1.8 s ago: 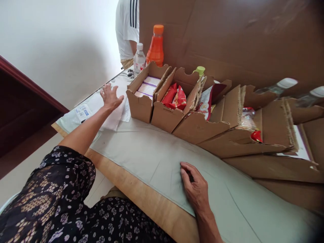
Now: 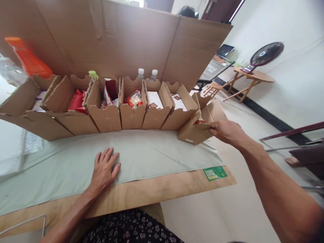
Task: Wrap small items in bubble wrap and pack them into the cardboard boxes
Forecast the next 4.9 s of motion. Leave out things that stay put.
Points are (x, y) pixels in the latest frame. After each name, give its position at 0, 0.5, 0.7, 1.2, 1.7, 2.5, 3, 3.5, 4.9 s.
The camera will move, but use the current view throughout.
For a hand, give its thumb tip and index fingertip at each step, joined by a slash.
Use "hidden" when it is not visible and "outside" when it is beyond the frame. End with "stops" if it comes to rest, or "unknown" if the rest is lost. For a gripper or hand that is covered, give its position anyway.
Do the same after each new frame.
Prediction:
cardboard box with red and pink snack packets: (201, 122) (154, 142) (154, 142) (178, 136) (182, 130) (185, 129) stops
left hand: (117, 163)/(118, 154) (115, 162)/(115, 153) (119, 166)/(117, 153) (159, 164)/(149, 141) (166, 159)/(157, 135) (163, 163)/(162, 141) (85, 168)/(90, 159) (95, 174)/(98, 165) (101, 184)/(101, 163)
right hand: (202, 121)/(206, 129) (135, 118)/(134, 121) (189, 101)/(184, 96) (209, 146)/(197, 141) (201, 136)/(200, 135) (198, 139)/(199, 138) (107, 164)/(108, 163) (11, 155)/(10, 152) (116, 171)/(114, 175)

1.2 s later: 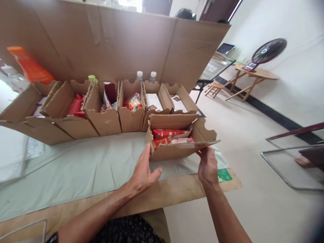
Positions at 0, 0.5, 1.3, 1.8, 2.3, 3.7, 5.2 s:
cardboard box with red and pink snack packets: (178, 138) (183, 132) (185, 131) stops
left hand: (159, 167)/(149, 143) (166, 161)/(157, 137) (163, 166)/(162, 143) (84, 173)/(89, 163) (95, 178)/(98, 168) (100, 188)/(100, 167) (106, 176)/(110, 168)
right hand: (211, 148)/(198, 143) (202, 138)/(201, 136) (199, 141)/(200, 139) (106, 168)/(106, 167) (11, 160)/(11, 157) (116, 175)/(113, 179) (122, 177)/(119, 171)

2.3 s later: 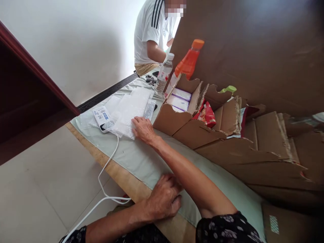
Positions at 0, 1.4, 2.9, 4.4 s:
left hand: (178, 198)/(184, 192) (200, 236)/(203, 206) (193, 212)/(198, 206) outside
right hand: (133, 128)/(132, 124) (210, 228)/(202, 227) (217, 241)/(212, 225) unknown

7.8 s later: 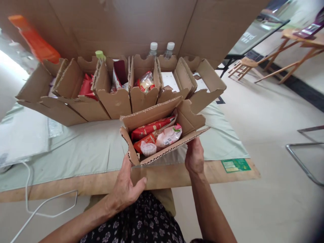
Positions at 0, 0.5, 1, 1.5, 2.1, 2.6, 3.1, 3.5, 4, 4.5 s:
small bubble wrap sheet: (148, 148) (223, 159) (234, 146) (241, 130) hidden hidden hidden hidden hidden hidden
cardboard box with red and pink snack packets: (161, 133) (234, 147) (242, 133) (244, 117) (278, 112) (289, 106) (265, 93) (250, 95) (259, 84) (259, 84)
cardboard box with white carton: (204, 83) (204, 83) (204, 83) (204, 83) (203, 79) (209, 95) (208, 90) (204, 89) (204, 93) (205, 102)
white carton with chocolate picture: (199, 82) (199, 82) (199, 82) (199, 82) (203, 74) (208, 94) (207, 87) (204, 86) (205, 87) (209, 100)
left hand: (142, 176)/(136, 150) (182, 180)/(194, 168) (195, 175)/(202, 149) (188, 139)/(198, 128) (206, 90)/(211, 82) (196, 111)/(199, 110) (200, 103)/(204, 102) (199, 102)/(204, 100) (167, 144)/(177, 132) (147, 158)/(152, 151)
right hand: (194, 138)/(185, 128) (266, 170)/(245, 152) (220, 156)/(224, 153) (234, 146)/(243, 140) (241, 123)/(244, 130) (242, 114)/(244, 122) (228, 98)/(225, 100) (243, 105)/(257, 99) (241, 112)/(260, 101) (219, 118)/(212, 118)

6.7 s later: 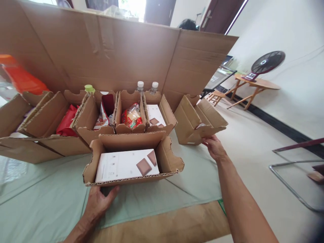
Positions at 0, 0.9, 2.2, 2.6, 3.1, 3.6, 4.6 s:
cardboard box with white carton: (132, 164) (144, 157) (149, 154) (149, 155) (149, 155) (147, 159) (162, 149)
white carton with chocolate picture: (128, 165) (133, 160) (129, 157) (132, 157) (141, 157) (135, 163) (163, 148)
left hand: (115, 182)/(110, 172) (116, 183)/(111, 168) (115, 184)/(101, 148) (114, 183)/(105, 140) (115, 182)/(106, 143) (117, 181)/(107, 144) (132, 177)/(127, 160)
right hand: (202, 137)/(203, 132) (155, 184)/(158, 171) (134, 169)/(118, 151) (138, 169)/(121, 152) (142, 148)/(134, 149) (118, 158)/(110, 163) (180, 168)/(176, 157)

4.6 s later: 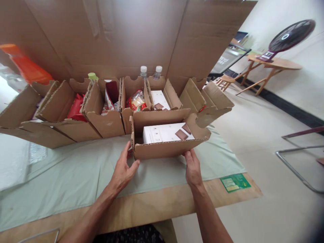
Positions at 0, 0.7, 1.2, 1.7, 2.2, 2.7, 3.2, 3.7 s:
long bubble wrap strip: hidden hidden hidden hidden outside outside outside (46, 235)
cardboard box with white carton: (167, 136) (156, 140) (165, 137) (168, 129) stops
white carton with chocolate picture: (168, 133) (157, 136) (159, 135) (156, 128) stops
left hand: (140, 159)/(134, 145) (130, 163)/(126, 150) (128, 163)/(125, 148) (112, 180)/(110, 159) (106, 185)/(108, 172) (92, 183)/(95, 179) outside/(29, 189) (55, 197)/(52, 176)

